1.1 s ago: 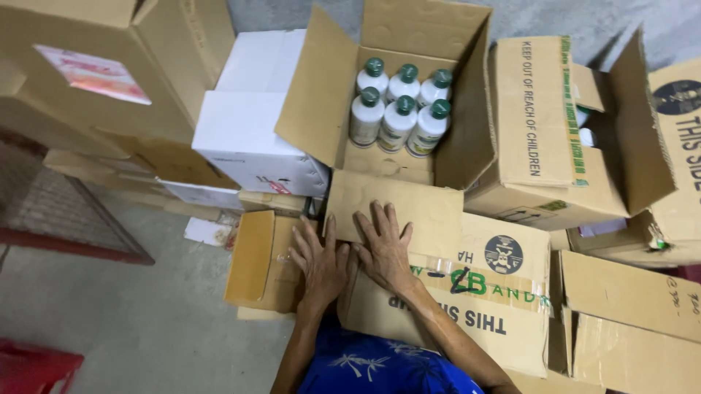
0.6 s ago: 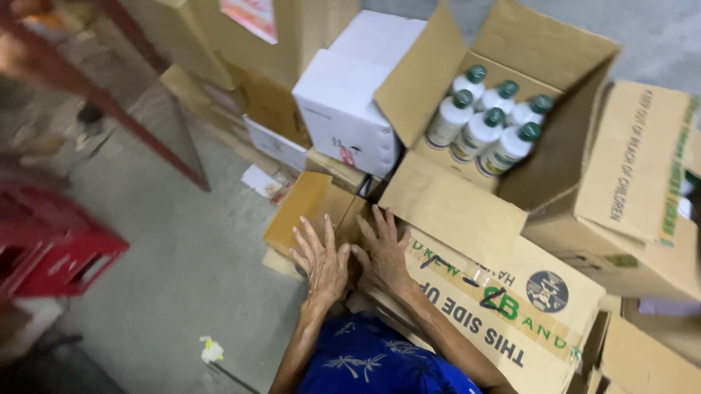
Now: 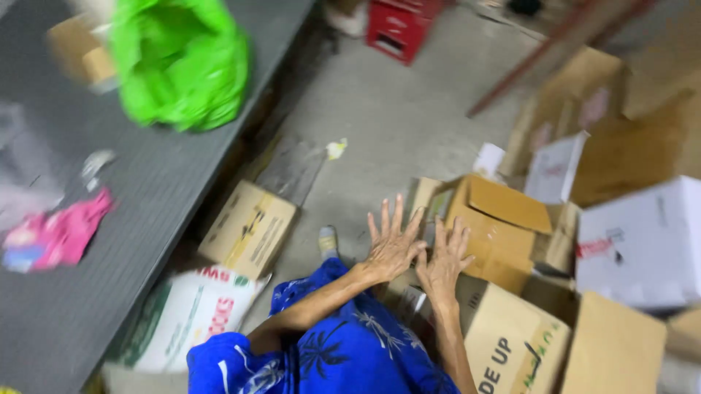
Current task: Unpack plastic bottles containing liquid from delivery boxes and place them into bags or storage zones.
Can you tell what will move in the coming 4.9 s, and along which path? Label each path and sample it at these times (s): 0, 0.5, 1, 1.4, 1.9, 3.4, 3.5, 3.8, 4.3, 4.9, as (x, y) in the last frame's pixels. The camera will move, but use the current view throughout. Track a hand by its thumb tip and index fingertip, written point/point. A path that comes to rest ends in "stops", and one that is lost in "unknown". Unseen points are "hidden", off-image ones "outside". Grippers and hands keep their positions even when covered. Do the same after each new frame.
green plastic bag: (179, 60) (179, 60) (179, 60) (179, 60) (158, 143) (166, 163) (167, 157) (178, 160) (186, 156) (180, 154)
left hand: (422, 244)/(419, 209) (254, 251)/(232, 225) (180, 250)/(152, 234) (167, 198)/(124, 191) (125, 144)/(101, 144) (136, 166)/(123, 165) (118, 161)/(88, 154) (151, 158)/(114, 145) (169, 164)/(158, 154) (167, 159)/(164, 154)
right hand: (419, 246)/(437, 220) (255, 254)/(250, 224) (185, 232)/(182, 197) (171, 90)/(181, 54) (168, 168)/(153, 156) (174, 167)/(164, 159) (173, 159)/(174, 157) (186, 159)/(188, 159) (163, 118)/(168, 108) (164, 166)/(139, 144)

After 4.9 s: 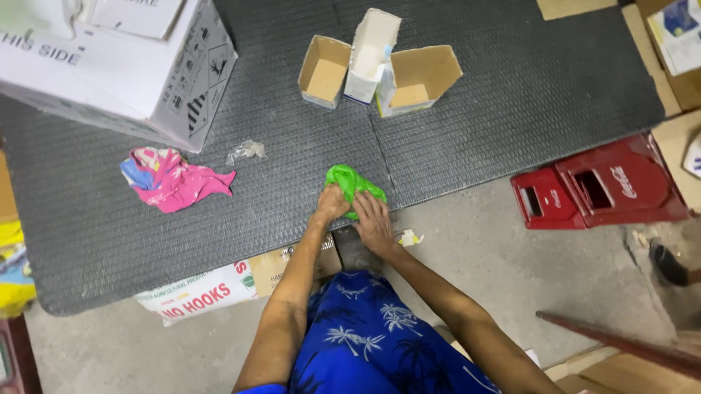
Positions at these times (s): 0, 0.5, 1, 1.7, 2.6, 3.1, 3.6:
green plastic bag: (355, 189) (340, 220) (405, 208) (559, 207) outside outside outside
left hand: (348, 200)/(348, 190) (339, 214)/(333, 198) (421, 202)/(406, 185) (572, 191)/(559, 184) outside outside outside
right hand: (353, 227)/(352, 198) (357, 215)/(356, 217) (429, 211)/(428, 204) (568, 219)/(560, 202) outside outside outside

